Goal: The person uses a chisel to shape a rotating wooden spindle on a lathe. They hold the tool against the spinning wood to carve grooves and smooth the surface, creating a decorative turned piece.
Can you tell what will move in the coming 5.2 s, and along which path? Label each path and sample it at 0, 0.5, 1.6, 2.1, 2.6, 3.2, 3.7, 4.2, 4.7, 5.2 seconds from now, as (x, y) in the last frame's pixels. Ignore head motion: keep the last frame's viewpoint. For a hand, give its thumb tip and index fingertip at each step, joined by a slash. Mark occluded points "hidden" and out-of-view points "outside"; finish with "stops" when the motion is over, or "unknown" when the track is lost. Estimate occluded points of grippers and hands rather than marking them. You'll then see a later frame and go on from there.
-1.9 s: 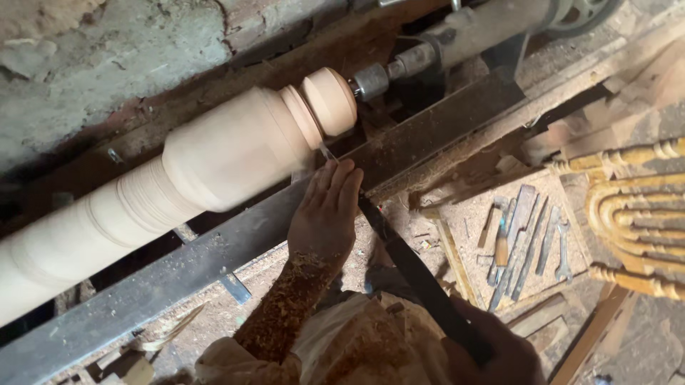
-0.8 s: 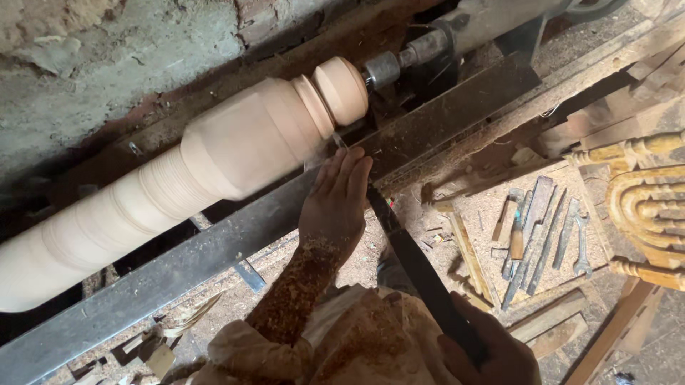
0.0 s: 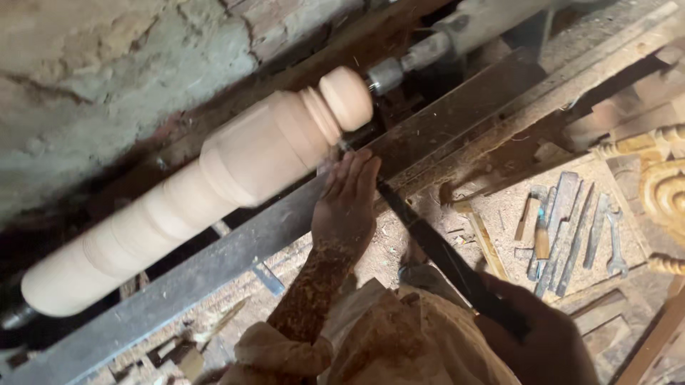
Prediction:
long dark metal chisel: (430, 243) (432, 236) (413, 256) (429, 242) (412, 247) (433, 230) (427, 236) (447, 210) (418, 242) (427, 234)
left hand: (358, 199)/(364, 172) (359, 182)/(368, 154) (355, 193)/(365, 161) (358, 180)/(368, 156) (354, 195)/(367, 159) (352, 193)/(366, 154) (357, 191)/(368, 155) (353, 180)/(371, 150) (356, 186)/(366, 156) (356, 188)/(367, 156)
right hand: (475, 328)/(488, 287) (488, 316)/(492, 271) (450, 342)/(463, 300) (481, 319)/(486, 276) (450, 334)/(463, 294) (484, 305)/(489, 266) (478, 319)/(486, 276) (518, 273)/(514, 239) (459, 329)/(473, 284) (484, 317)/(490, 272)

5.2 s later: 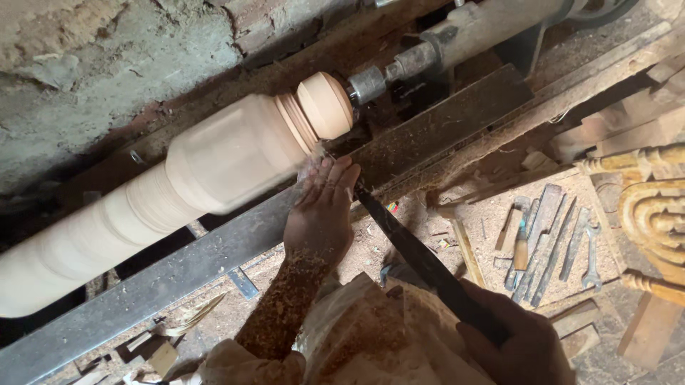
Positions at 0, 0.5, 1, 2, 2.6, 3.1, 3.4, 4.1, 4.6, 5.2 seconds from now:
long dark metal chisel: (409, 247) (429, 225) (411, 245) (433, 215) (436, 215) (418, 228) (414, 230) (418, 234) (397, 252) (404, 247)
left hand: (338, 198)/(349, 166) (343, 187)/(352, 157) (335, 190)/(350, 164) (349, 185)/(361, 158) (348, 185)/(358, 160) (341, 180)/(335, 161) (335, 193)/(342, 166) (340, 185)/(353, 152) (340, 181)/(351, 154) (333, 193)/(352, 160)
right hand: (463, 332)/(470, 286) (498, 288)/(495, 251) (464, 327)/(473, 285) (511, 274)/(508, 236) (511, 273)/(509, 233) (487, 296)/(483, 255) (478, 301)/(478, 259) (477, 304)/(481, 261) (437, 336)/(448, 290) (452, 335)/(463, 287)

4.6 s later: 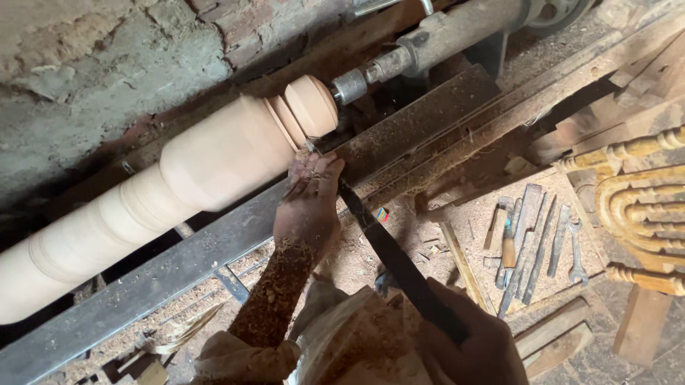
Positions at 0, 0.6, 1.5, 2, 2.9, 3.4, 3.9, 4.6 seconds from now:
long dark metal chisel: (385, 246) (392, 241) (405, 226) (399, 233) (407, 220) (406, 224) (413, 215) (390, 240)
left hand: (328, 180)/(338, 154) (322, 192)/(339, 159) (320, 189)/(339, 156) (323, 187)/(338, 157) (332, 179)/(342, 154) (318, 188)/(341, 151) (327, 183)/(336, 148) (321, 188)/(336, 159)
right hand: (428, 327)/(437, 283) (443, 325)/(451, 278) (463, 301)/(468, 263) (458, 313)/(462, 269) (474, 285)/(474, 246) (473, 294)/(472, 255) (478, 271)/(473, 235) (441, 321)/(448, 279)

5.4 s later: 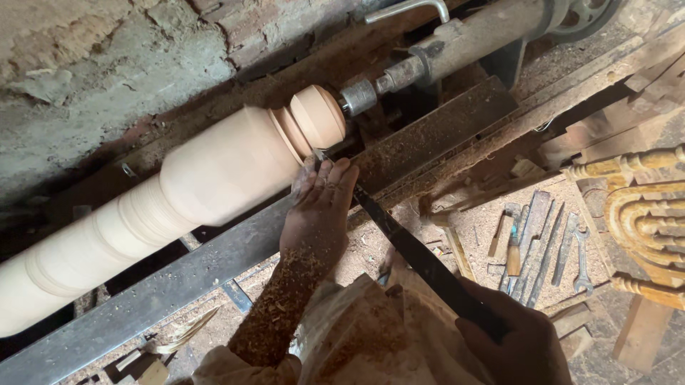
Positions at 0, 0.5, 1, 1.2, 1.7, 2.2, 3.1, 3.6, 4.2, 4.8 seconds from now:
long dark metal chisel: (408, 245) (410, 244) (408, 235) (407, 242) (405, 247) (417, 230) (410, 243) (385, 260) (379, 268) (383, 262)
left hand: (332, 200)/(348, 165) (329, 192)/(346, 160) (325, 199)/(349, 157) (331, 195)/(350, 157) (353, 175)/(349, 147) (339, 190)/(335, 172) (327, 207)/(342, 172) (328, 206)/(337, 177) (329, 202)/(338, 174) (320, 210)/(336, 176)
right hand: (460, 324)/(467, 281) (463, 315)/(467, 276) (468, 306)/(471, 267) (463, 315)/(464, 274) (455, 320)/(457, 275) (477, 304)/(475, 267) (462, 305)/(465, 270) (425, 341)/(433, 297) (413, 355)/(422, 301) (421, 343)/(431, 293)

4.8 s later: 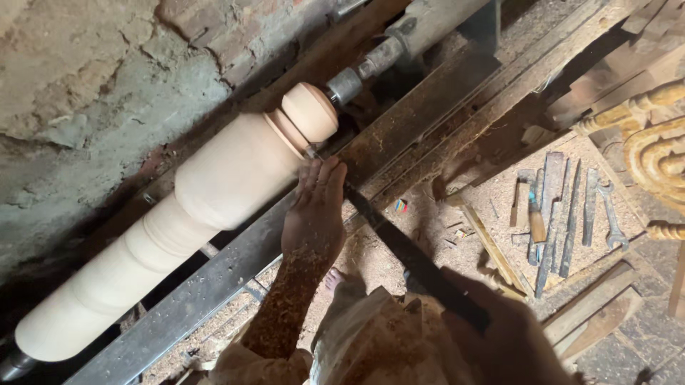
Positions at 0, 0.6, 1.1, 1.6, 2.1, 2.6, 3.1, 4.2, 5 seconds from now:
long dark metal chisel: (395, 240) (396, 243) (418, 215) (407, 238) (347, 313) (311, 315) (311, 306) (301, 332) (294, 330)
left hand: (328, 201)/(336, 165) (333, 195)/(337, 168) (317, 205)/(340, 157) (340, 184)/(346, 166) (277, 275)/(285, 256) (260, 248)/(264, 228) (256, 249)/(256, 227) (247, 273)/(250, 251) (244, 277)/(248, 244)
right hand: (445, 312)/(448, 262) (446, 324)/(453, 275) (484, 273)/(477, 236) (457, 316)/(463, 275) outside/(417, 345) outside/(358, 342) outside/(363, 335) outside/(353, 363) outside/(337, 365)

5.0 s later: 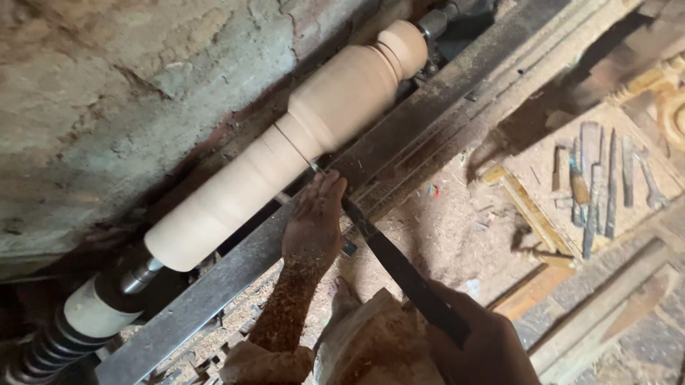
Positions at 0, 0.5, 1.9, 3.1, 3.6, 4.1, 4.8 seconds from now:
long dark metal chisel: (386, 253) (387, 247) (387, 249) (393, 242) (434, 203) (429, 197) (432, 262)
left hand: (328, 215)/(337, 179) (328, 207)/(337, 178) (326, 211)/(338, 179) (336, 199)/(342, 176) (373, 177)/(375, 162) (405, 163)/(397, 143) (394, 226)/(389, 218)
right hand: (426, 321)/(430, 283) (435, 320)/(436, 278) (433, 320)/(440, 276) (443, 307)/(443, 268) (463, 244)/(466, 209) unknown

